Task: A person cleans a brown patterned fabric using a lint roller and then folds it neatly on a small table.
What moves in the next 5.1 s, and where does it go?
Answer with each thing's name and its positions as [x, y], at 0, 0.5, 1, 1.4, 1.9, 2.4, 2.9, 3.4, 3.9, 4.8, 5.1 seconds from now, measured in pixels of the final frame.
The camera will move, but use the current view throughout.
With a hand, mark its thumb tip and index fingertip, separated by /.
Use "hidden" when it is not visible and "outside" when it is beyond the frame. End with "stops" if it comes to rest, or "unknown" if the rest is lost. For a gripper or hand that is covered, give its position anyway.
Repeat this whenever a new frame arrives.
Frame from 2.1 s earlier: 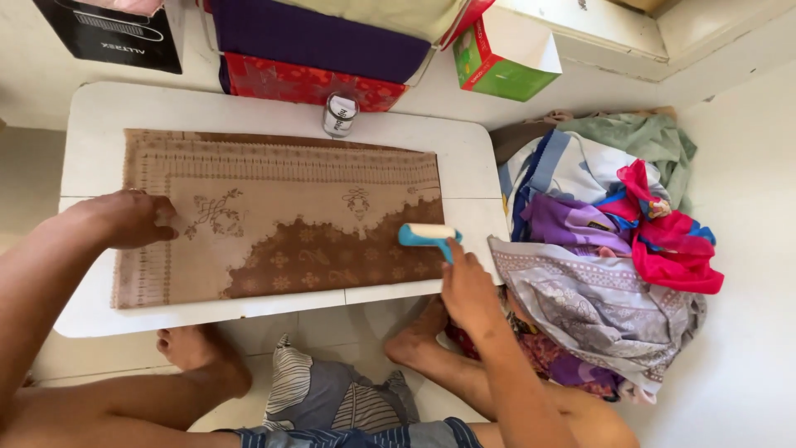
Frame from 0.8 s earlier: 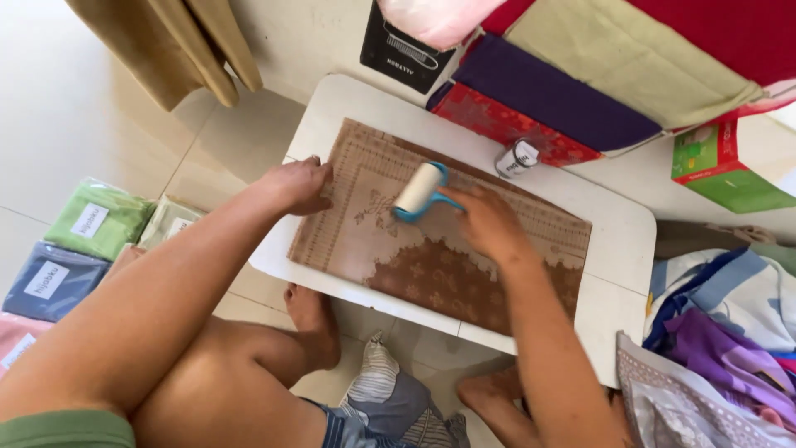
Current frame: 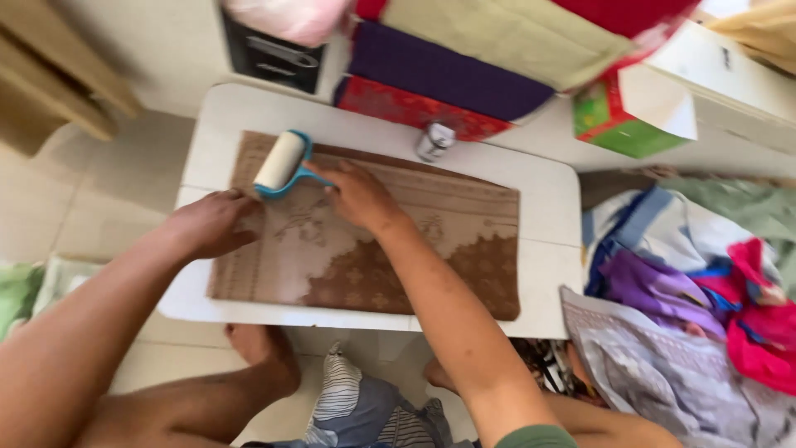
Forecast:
blue lint roller: [292, 167] [523, 221] [501, 242] [500, 225] [503, 318] [376, 277] [285, 261] [535, 311] [498, 201] [482, 224] [439, 225]
left hand: [249, 237]/[253, 210] [238, 236]/[241, 212] [240, 236]/[234, 222] [239, 236]/[231, 225] [226, 266]/[228, 256] [226, 244]/[216, 232] [218, 228]/[241, 203] [226, 238]/[249, 206] [239, 246]/[257, 205] [239, 235]/[229, 185] [222, 238]/[224, 192]
right hand: [331, 191]/[309, 167] [559, 235]/[532, 215] [514, 257]/[515, 248] [507, 249]/[513, 228] [528, 343]/[523, 312] [413, 289]/[389, 272] [332, 281]/[304, 262] [567, 337]/[550, 311] [503, 226]/[510, 207] [500, 251]/[489, 228] [475, 244]/[452, 226]

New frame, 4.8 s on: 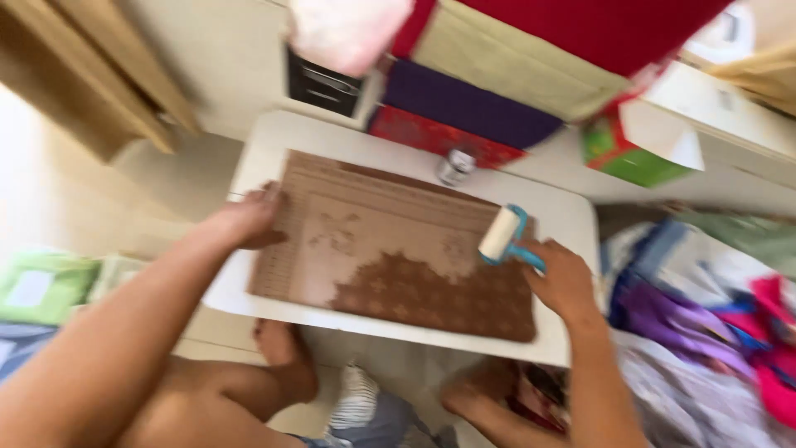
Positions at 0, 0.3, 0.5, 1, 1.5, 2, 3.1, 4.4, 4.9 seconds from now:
blue lint roller: [510, 240] [468, 237] [434, 239] [305, 202] [349, 173] [391, 193] [539, 228] [523, 288] [517, 310]
left hand: [284, 235]/[281, 190] [271, 234]/[277, 194] [271, 233]/[281, 205] [273, 235]/[273, 187] [277, 237]/[277, 187] [274, 238]/[274, 195] [311, 230]/[315, 201] [273, 272]/[274, 267] [268, 273]/[277, 266]
right hand: [526, 267]/[517, 245] [502, 256]/[481, 239] [467, 252]/[446, 233] [338, 223]/[318, 198] [372, 190]/[357, 170] [424, 210]/[396, 192] [540, 261]/[549, 235] [530, 316]/[533, 291] [549, 326]/[534, 301]

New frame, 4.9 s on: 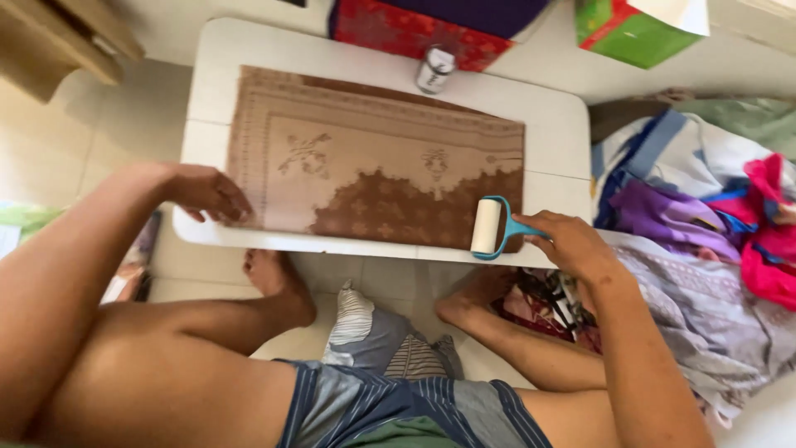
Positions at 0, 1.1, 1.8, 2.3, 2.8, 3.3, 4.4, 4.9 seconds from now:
blue lint roller: [500, 227] [426, 175] [351, 153] [274, 137] [515, 164] [352, 106] [565, 169] outside
left hand: [238, 215]/[248, 209] [231, 197]/[244, 159] [211, 128]/[217, 109] [228, 135]/[221, 103] [260, 177]/[262, 139] [235, 149]/[239, 131] [243, 179]/[243, 163] [260, 167]/[261, 144]
right hand: [533, 239]/[517, 216] [456, 183]/[442, 167] [381, 166]/[367, 148] [313, 151]/[295, 131] [544, 172]/[529, 153] [382, 117]/[366, 97] [605, 170]/[591, 149] [734, 2]/[739, 5]

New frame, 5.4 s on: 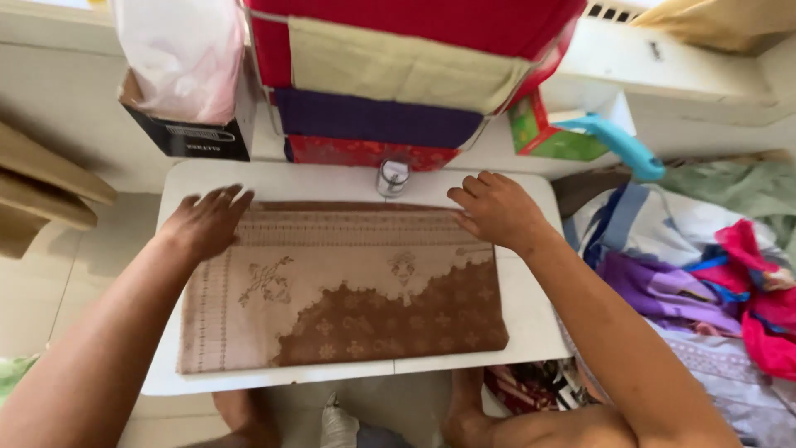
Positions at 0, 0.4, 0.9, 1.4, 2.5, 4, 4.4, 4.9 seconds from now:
brown patterned fabric: [346, 283] [349, 268] [363, 271] [388, 250] [360, 270] [348, 287] stops
left hand: [233, 238]/[248, 192] [243, 222]/[255, 189] [213, 245]/[215, 229] [208, 275]/[220, 263] [245, 292]/[270, 222] [325, 257]/[319, 274] [377, 245]/[382, 246] [371, 243]/[384, 241]
right hand: [457, 210]/[459, 183] [477, 225]/[472, 205] [534, 230]/[522, 211] [582, 266]/[576, 255] [464, 293]/[457, 221] [455, 270]/[450, 216] [366, 264]/[370, 229] [405, 228]/[403, 222]

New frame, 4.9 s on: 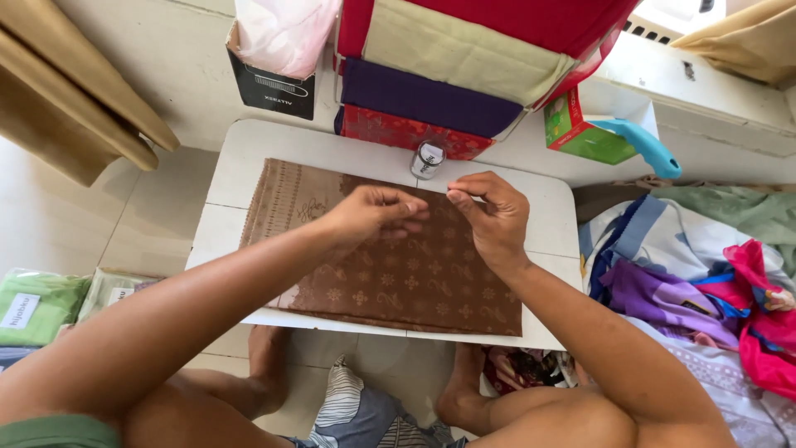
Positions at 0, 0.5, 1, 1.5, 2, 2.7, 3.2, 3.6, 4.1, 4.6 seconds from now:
blue lint roller: [629, 136] [629, 136] [629, 136] [629, 136] [629, 136] [629, 136] [534, 178] [512, 218] [506, 210] [497, 281]
left hand: [416, 205]/[424, 208] [420, 210]/[428, 217] [421, 222]/[429, 228] [402, 216]/[405, 217] [222, 106]/[199, 115] [289, 237]/[312, 199] [272, 251]/[284, 215] [259, 290]/[310, 220] [276, 281]/[306, 225] [279, 271]/[301, 225]
right hand: [450, 192]/[449, 187] [440, 195]/[436, 212] [417, 229]/[424, 216] [418, 213]/[402, 183] [442, 214]/[431, 207] [620, 144]/[682, 114] [586, 204]/[588, 175] [525, 242]/[532, 219] [520, 235]/[527, 213] [526, 280]/[521, 282]

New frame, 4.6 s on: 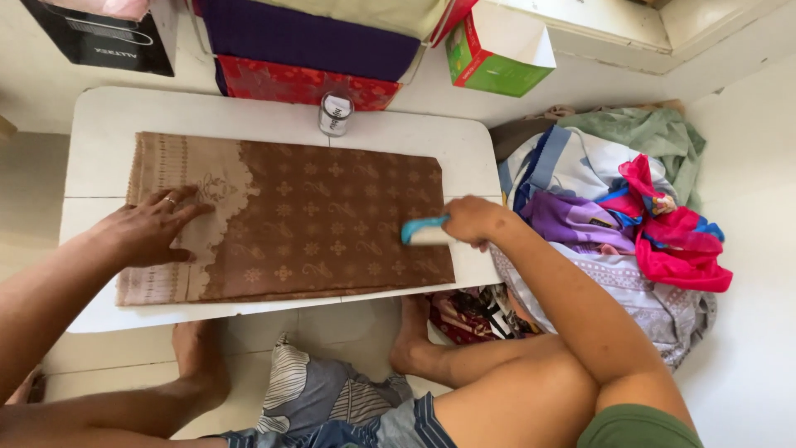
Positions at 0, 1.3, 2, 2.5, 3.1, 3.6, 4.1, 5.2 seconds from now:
blue lint roller: [428, 229] [280, 237] [341, 235] [417, 200] [171, 224] [270, 173] [209, 169] [425, 170]
left hand: [193, 261]/[208, 206] [152, 213]/[176, 191] [166, 262]/[180, 204] [160, 233]/[156, 214] [106, 193]/[121, 177] [123, 219]/[145, 210] [114, 209]/[130, 198] [144, 239]/[160, 224]
right hand: [454, 223]/[450, 226] [318, 239]/[288, 229] [382, 240]/[349, 228] [454, 204]/[427, 192] [214, 222]/[182, 211] [303, 169]/[277, 160] [246, 168]/[218, 158] [455, 171]/[430, 160]

